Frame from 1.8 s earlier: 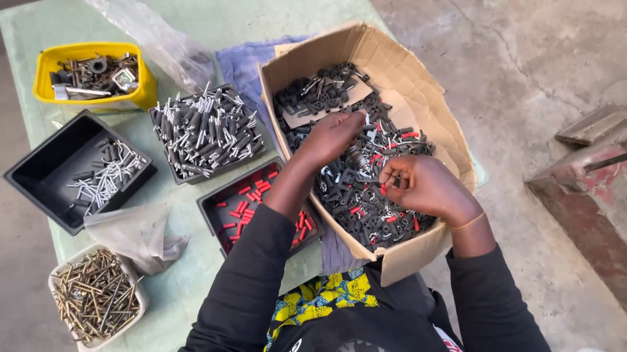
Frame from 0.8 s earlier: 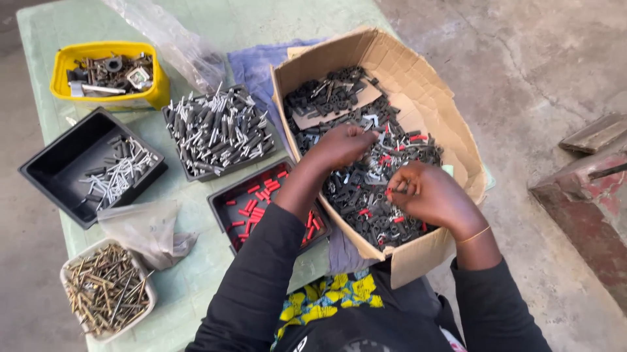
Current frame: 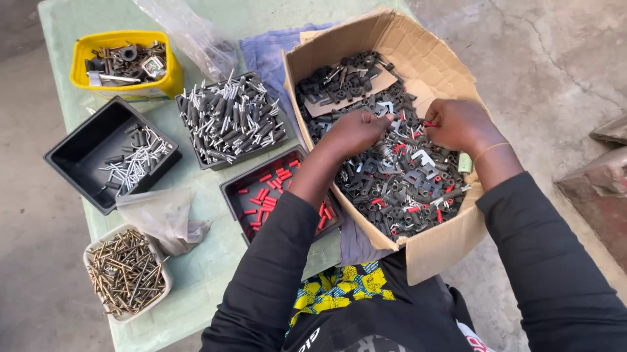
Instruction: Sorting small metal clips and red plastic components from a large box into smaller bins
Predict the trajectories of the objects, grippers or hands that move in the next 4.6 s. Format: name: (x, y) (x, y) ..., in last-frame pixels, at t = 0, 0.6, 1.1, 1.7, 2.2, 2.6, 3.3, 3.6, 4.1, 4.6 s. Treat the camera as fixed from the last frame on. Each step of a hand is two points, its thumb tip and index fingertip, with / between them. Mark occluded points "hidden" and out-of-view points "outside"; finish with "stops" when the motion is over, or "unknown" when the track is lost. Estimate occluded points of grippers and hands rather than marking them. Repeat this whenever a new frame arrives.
red plastic sleeve: hidden hidden hidden hidden (414, 143) (416, 130) hidden hidden hidden hidden
left hand: (391, 119)/(383, 141) (390, 97)/(386, 128) (388, 98)/(379, 131) (372, 73)/(383, 122) (373, 72)/(388, 125) (375, 72)/(388, 123) (391, 111)/(385, 130) (395, 113)/(389, 131) (391, 116)/(385, 134) (394, 130)/(388, 136)
right hand: (426, 132)/(430, 121) (428, 122)/(419, 115) (430, 98)/(411, 92) (426, 127)/(425, 123) (420, 139)/(415, 135) (419, 138)/(417, 132) (419, 152)/(415, 146) (417, 142)/(411, 137) (403, 150)/(404, 145) (402, 153)/(396, 151)

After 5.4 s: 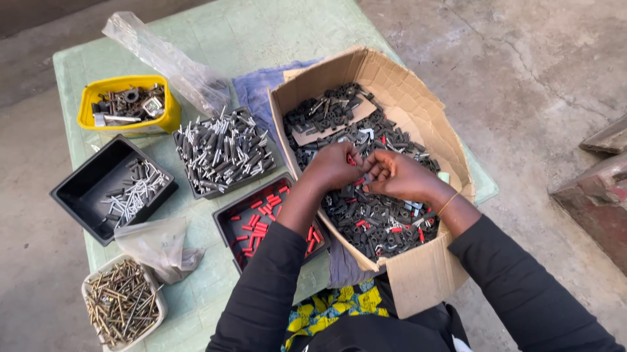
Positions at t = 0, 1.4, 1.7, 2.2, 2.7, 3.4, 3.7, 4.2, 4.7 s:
red plastic sleeve: hidden hidden (380, 172) (380, 171) (363, 149) hidden hidden hidden hidden
left hand: (362, 174)/(359, 167) (348, 121)/(371, 150) (358, 135)/(352, 165) (361, 144)/(351, 166) (354, 122)/(368, 167) (359, 143)/(350, 163) (358, 146)/(352, 164) (365, 145)/(358, 163) (361, 151)/(362, 158)
right hand: (363, 189)/(363, 176) (347, 152)/(346, 140) (393, 159)/(389, 159) (378, 176)/(384, 167) (365, 157)/(364, 138) (400, 168)/(392, 163) (394, 164)/(389, 163) (380, 174)/(378, 169) (380, 170)/(375, 164)

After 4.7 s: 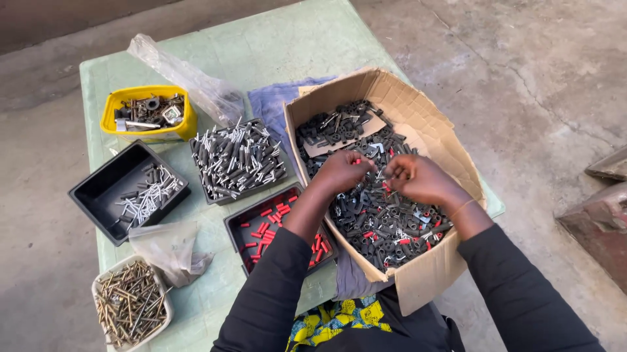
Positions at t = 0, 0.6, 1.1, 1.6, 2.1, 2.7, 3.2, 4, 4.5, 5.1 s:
handful of red plastic sleeves: (357, 161) (359, 162) (363, 161) (356, 172) (358, 173) (359, 175) (361, 166) (362, 169) (363, 180) (361, 173)
red plastic sleeve: hidden hidden hidden hidden hidden hidden hidden (399, 200) (389, 188) (390, 187)
left hand: (373, 163)/(373, 171) (374, 166)/(374, 171) (374, 167)/(374, 172) (369, 148)/(370, 161) (370, 156)/(371, 164) (370, 162)/(373, 166) (374, 169)/(374, 176) (378, 181)/(379, 180) (371, 157)/(375, 176) (366, 134)/(376, 174)
right hand: (389, 183)/(385, 177) (387, 191)/(386, 191) (398, 166)/(397, 161) (399, 190)/(387, 176) (391, 178)/(394, 179) (399, 185)/(394, 178) (405, 194)/(401, 187) (405, 200)/(410, 200) (392, 193)/(387, 187) (385, 196)/(385, 190)

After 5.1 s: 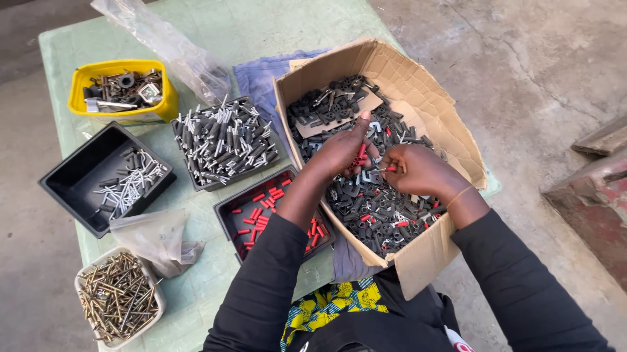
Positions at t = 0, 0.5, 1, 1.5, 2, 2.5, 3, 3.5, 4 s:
left hand: (367, 113)/(377, 156) (365, 108)/(379, 152) (367, 109)/(379, 153) (369, 110)/(379, 154) (384, 132)/(379, 163) (376, 131)/(376, 158) (367, 112)/(377, 152) stops
right hand: (385, 179)/(386, 173) (393, 181)/(390, 175) (393, 182)/(386, 169) (393, 185)/(390, 177) (395, 167)/(393, 160) (387, 169)/(384, 162) (389, 173)/(386, 166) (392, 173)/(384, 164) (396, 174)/(380, 162)

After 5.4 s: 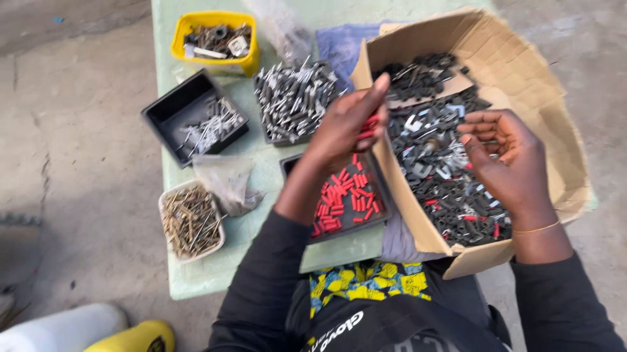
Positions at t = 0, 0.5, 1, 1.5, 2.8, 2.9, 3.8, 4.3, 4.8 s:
handful of red plastic sleeves: (368, 128) (342, 192) hidden hidden hidden hidden hidden hidden hidden
left hand: (386, 80)/(380, 119) (346, 181)/(354, 174) (470, 109)/(475, 115) (433, 118)/(440, 116) (385, 62)/(399, 47) (384, 62)/(399, 45) (441, 87)/(455, 72) (440, 74)/(446, 65) (439, 74)/(440, 63)
right hand: (464, 136)/(467, 121) (459, 144)/(449, 129) (435, 190)/(434, 167) (472, 151)/(480, 149) (408, 141)/(404, 130) (402, 141)/(398, 130) (449, 94)/(457, 77) (470, 99)/(470, 79) (449, 125)/(446, 117)

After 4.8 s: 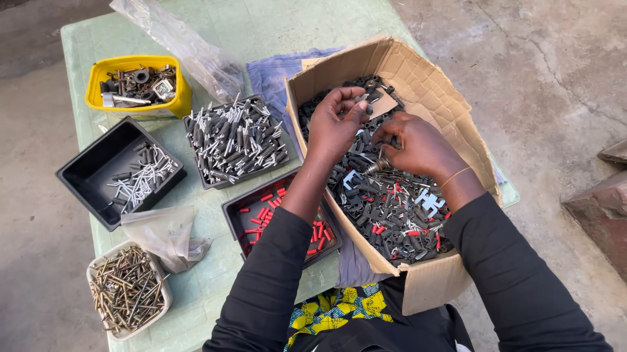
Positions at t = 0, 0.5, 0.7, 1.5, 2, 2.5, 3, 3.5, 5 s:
small silver metal pin: hidden hidden hidden hidden (388, 114) (373, 109) (364, 114) (359, 109) hidden
left hand: (362, 103)/(362, 92) (361, 100)/(359, 93) (357, 97)/(359, 93) (356, 98)/(357, 94) (359, 99)/(361, 93) (359, 99)/(362, 93) (356, 101)/(359, 94) (359, 99)/(360, 94) (350, 94)/(347, 87)
right hand: (380, 149)/(377, 140) (372, 143)/(369, 135) (370, 151)/(362, 148) (364, 159)/(368, 157) (385, 113)/(386, 107) (380, 112)/(379, 109) (368, 120)/(368, 118) (366, 120)/(363, 127) (348, 130)/(345, 129)

